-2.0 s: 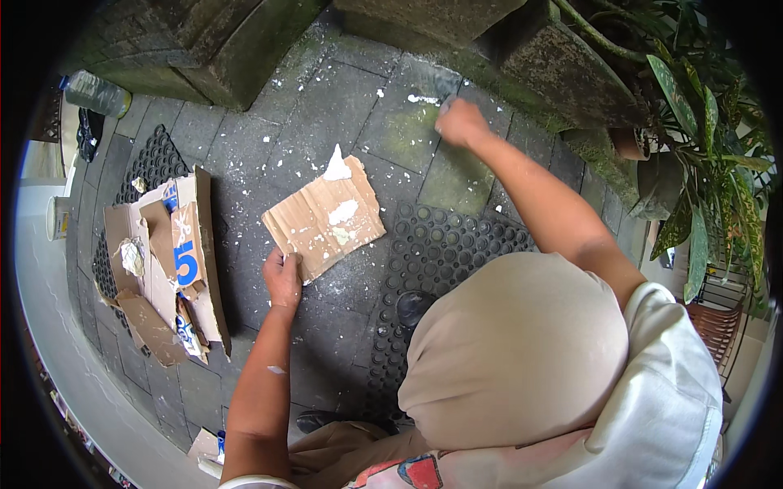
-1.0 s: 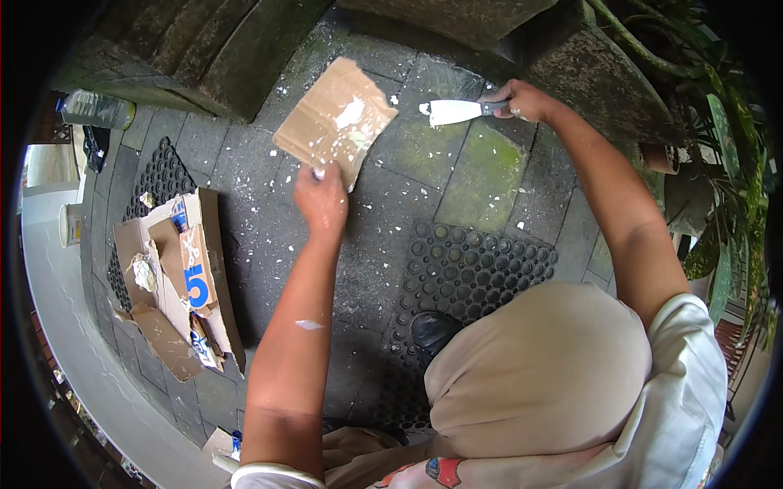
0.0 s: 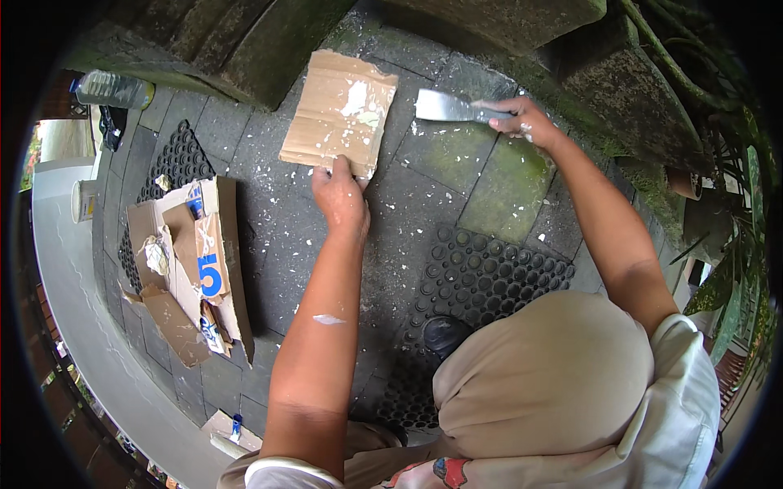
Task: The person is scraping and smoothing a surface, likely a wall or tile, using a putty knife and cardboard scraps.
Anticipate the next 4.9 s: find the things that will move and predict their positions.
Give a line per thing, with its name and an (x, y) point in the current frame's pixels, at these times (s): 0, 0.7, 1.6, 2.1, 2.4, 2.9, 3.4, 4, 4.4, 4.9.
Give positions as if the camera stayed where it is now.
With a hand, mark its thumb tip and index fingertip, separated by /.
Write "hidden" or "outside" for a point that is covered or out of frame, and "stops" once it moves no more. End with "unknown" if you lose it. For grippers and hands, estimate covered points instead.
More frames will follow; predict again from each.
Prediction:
paint-spattered cardboard scrap: (340, 114) (351, 115) (292, 195) (299, 232) (321, 238) (334, 248) (343, 248) (344, 247) (351, 281) (361, 294)
putty knife: (461, 110) (458, 130) (468, 101) (468, 94) (450, 83) (355, 117) (375, 37) (321, 123) (403, 113) (376, 172)
large white paint flake: hidden hidden (336, 96) (336, 96) (336, 96) (336, 96) (336, 96) (332, 118) (351, 183) (335, 198)
left hand: (343, 155)/(342, 150) (358, 162)/(353, 157) (301, 246)/(304, 237) (295, 275)/(295, 267) (305, 280)/(307, 275) (312, 288)/(315, 284) (320, 291)/(320, 284) (321, 289)/(320, 282) (317, 308)/(324, 309) (324, 319)/(330, 321)
right hand: (491, 130)/(476, 111) (485, 141)/(478, 124) (490, 115)/(483, 95) (492, 98)/(482, 89) (476, 78)/(461, 68) (389, 98)/(364, 95) (387, 13)/(390, 11) (357, 109)/(354, 106) (430, 120)/(430, 106) (337, 227)/(319, 195)

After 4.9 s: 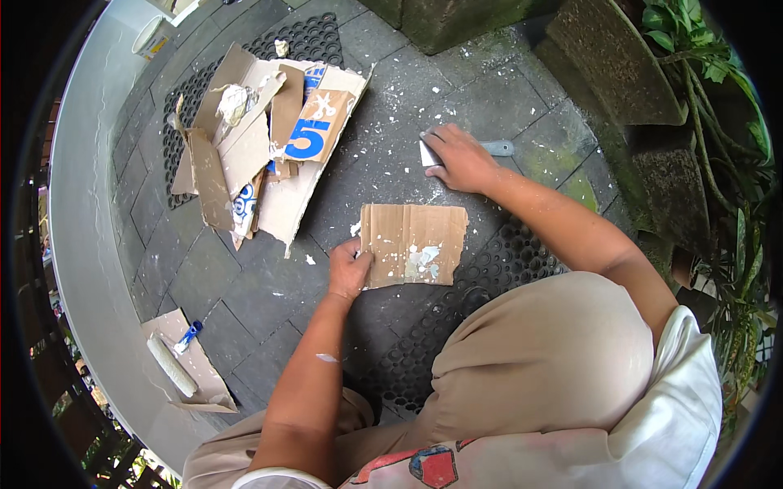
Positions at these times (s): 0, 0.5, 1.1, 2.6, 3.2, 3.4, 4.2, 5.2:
paint-spattered cardboard scrap: (414, 244) (420, 248) (413, 257) (413, 225) (393, 206) (394, 225) (378, 297) (378, 297)
putty knife: (487, 148) (487, 148) (487, 148) (478, 219) (517, 150) (512, 138) (473, 139) (429, 154)
left hand: (365, 253)/(368, 258) (376, 257)/(378, 254) (371, 265)/(373, 261) (371, 211)/(367, 215) (351, 209)/(343, 214) (344, 215)/(335, 218) (360, 235)/(349, 225) (363, 221)/(355, 217)
right hand: (428, 174)/(426, 140) (435, 156)/(443, 127) (438, 154)/(447, 137) (505, 211)/(505, 192) (541, 168)/(536, 172) (533, 131)/(543, 141) (484, 118)/(512, 117) (437, 142)/(469, 136)

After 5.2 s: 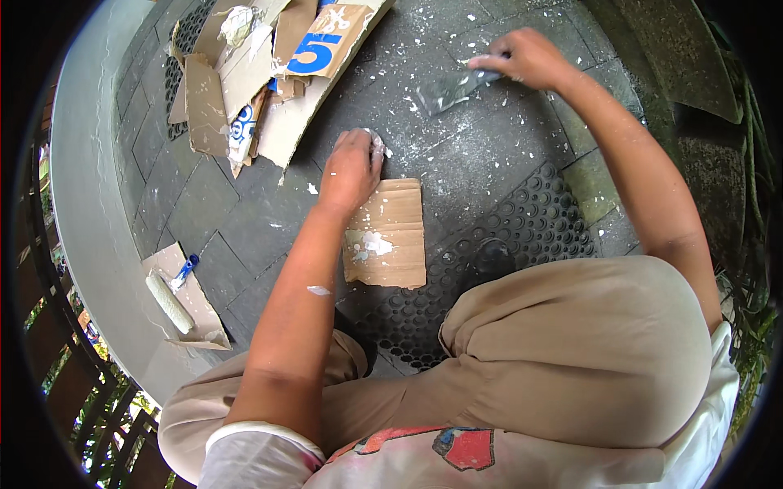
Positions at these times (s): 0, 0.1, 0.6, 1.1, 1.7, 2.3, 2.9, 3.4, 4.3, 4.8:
paint-spattered cardboard scrap: (385, 233) (385, 233) (385, 233) (385, 233) (385, 233) (385, 233) (385, 233) (385, 238) (239, 34) (351, 9)
putty knife: (461, 84) (471, 75) (432, 121) (478, 136) (480, 145) (463, 140) (417, 144) (389, 77) (564, 81) (521, 88)
left hand: (379, 149)/(370, 144) (386, 151)/(381, 141) (381, 154)/(380, 144) (386, 158)/(383, 143) (379, 151)/(381, 144) (362, 159)/(363, 133) (374, 160)/(360, 140) (376, 216)/(373, 194) (216, 72)/(202, 67) (290, 49)/(267, 40)
right hand: (472, 72)/(508, 72) (485, 56)/(523, 59) (447, 108)/(471, 99) (505, 130)/(519, 145) (508, 139)/(516, 152) (487, 127)/(504, 135) (440, 124)/(456, 128) (442, 78)/(465, 91) (576, 108)/(582, 118) (542, 100)/(548, 109)

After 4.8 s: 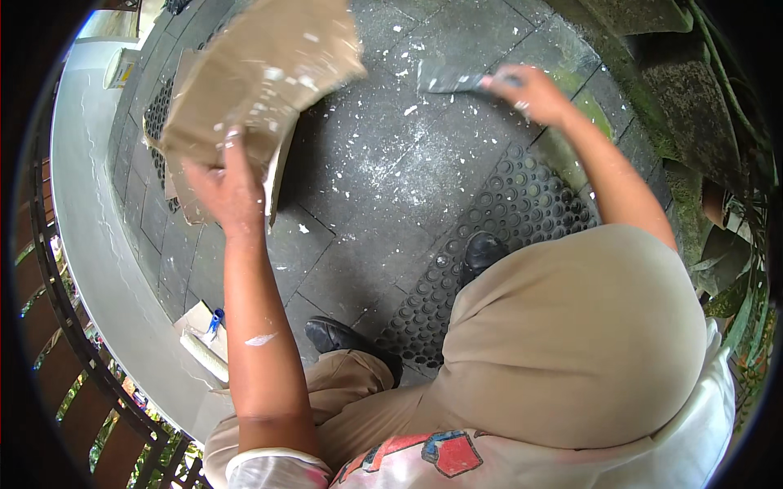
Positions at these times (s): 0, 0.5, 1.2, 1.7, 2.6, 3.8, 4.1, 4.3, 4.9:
paint-spattered cardboard scrap: (263, 79) (347, 267) (381, 248) (371, 263) (307, 290) (340, 263) (337, 263) (339, 263) (365, 247)
putty knife: (462, 79) (498, 131) (419, 180) (414, 187) (402, 137) (346, 183) (363, 177) (306, 150) (488, 84)
left hand: (234, 126)/(215, 121) (323, 242)/(317, 233) (367, 219)/(353, 213) (357, 219)/(344, 207) (282, 257)/(282, 254) (309, 228)/(306, 220) (313, 225)/(309, 219) (317, 227)/(312, 221) (330, 210)/(323, 213)
right hand: (485, 84)/(498, 90) (516, 123)/(544, 119) (437, 175)/(466, 159) (433, 174)/(463, 169) (417, 127)/(453, 123) (358, 171)/(389, 155) (382, 158)/(412, 158) (332, 123)/(372, 138) (507, 77)/(546, 83)

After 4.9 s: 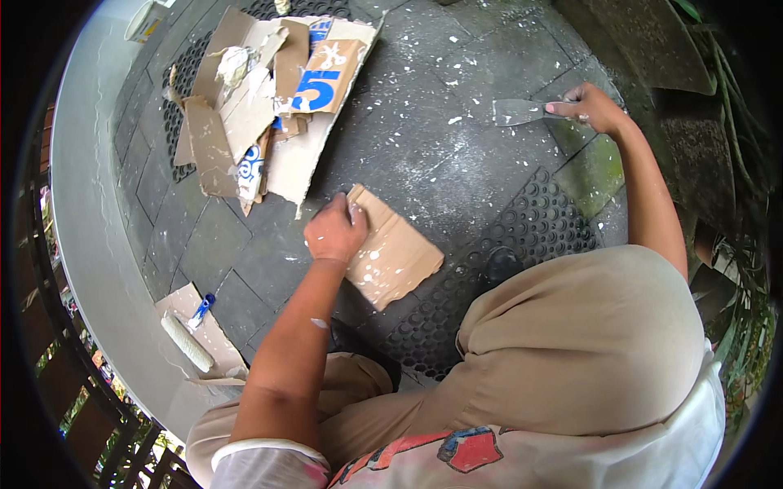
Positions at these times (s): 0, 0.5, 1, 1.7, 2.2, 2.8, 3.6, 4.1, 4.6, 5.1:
paint-spattered cardboard scrap: (385, 248) (426, 206) (429, 206) (402, 213) (401, 209) (412, 205) (269, 138) (383, 249) (413, 230) (407, 230)
putty knife: (529, 111) (468, 115) (460, 137) (482, 25) (464, 69) (427, 130) (350, 27) (519, 136) (448, 157) (454, 155)
left hand: (355, 206)/(345, 208) (410, 145)/(396, 148) (416, 146)/(399, 154) (374, 152)/(359, 164) (377, 146)/(364, 155) (388, 142)/(374, 150) (253, 32)/(236, 36) (378, 158)/(375, 156) (406, 164)/(393, 167) (407, 164)/(389, 166)
right hand: (548, 109)/(580, 120) (490, 105)/(519, 95) (480, 128)/(506, 127) (520, 25)/(555, 47) (479, 54)/(501, 49) (443, 119)/(472, 111) (389, 20)/(418, 29) (540, 134)/(571, 132) (473, 151)/(506, 143) (477, 148)/(504, 151)

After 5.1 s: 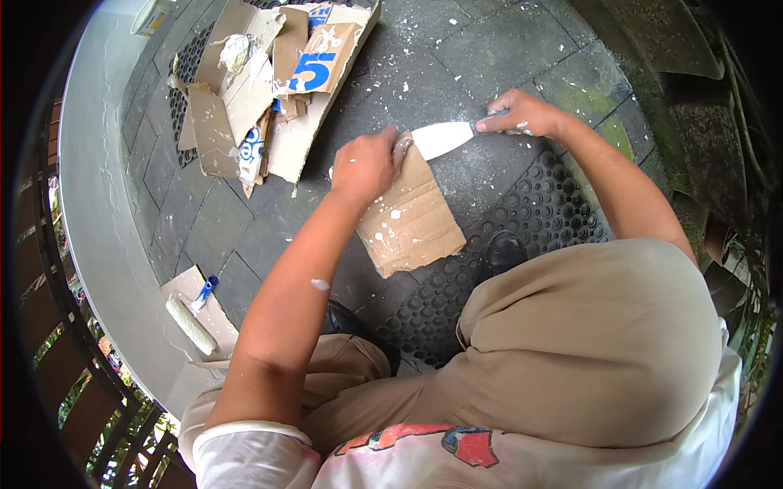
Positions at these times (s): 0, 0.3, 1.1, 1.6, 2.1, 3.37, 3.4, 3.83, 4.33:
paint-spattered cardboard scrap: (406, 210) (352, 233) (407, 200) (412, 207) (419, 205) (421, 204) (421, 204) (404, 209) (414, 202)
putty knife: (455, 134) (431, 16) (444, 8) (441, 35) (472, 25) (454, 61) (465, 51) (471, 34) (470, 36)
left hand: (406, 143)/(389, 146) (362, 100)/(324, 119) (375, 142)/(360, 156) (381, 153)/(369, 163) (388, 153)/(376, 161) (390, 157)/(377, 160) (392, 156)/(378, 159) (377, 155)/(365, 160) (388, 150)/(380, 153)
right hand: (478, 127)/(507, 131) (474, 23)/(495, 44) (460, 11)/(473, 9) (472, 38)/(476, 39) (505, 17)/(504, 23) (456, 71)/(458, 58) (460, 52)/(464, 42) (492, 6)/(496, 16) (501, 22)/(490, 15)

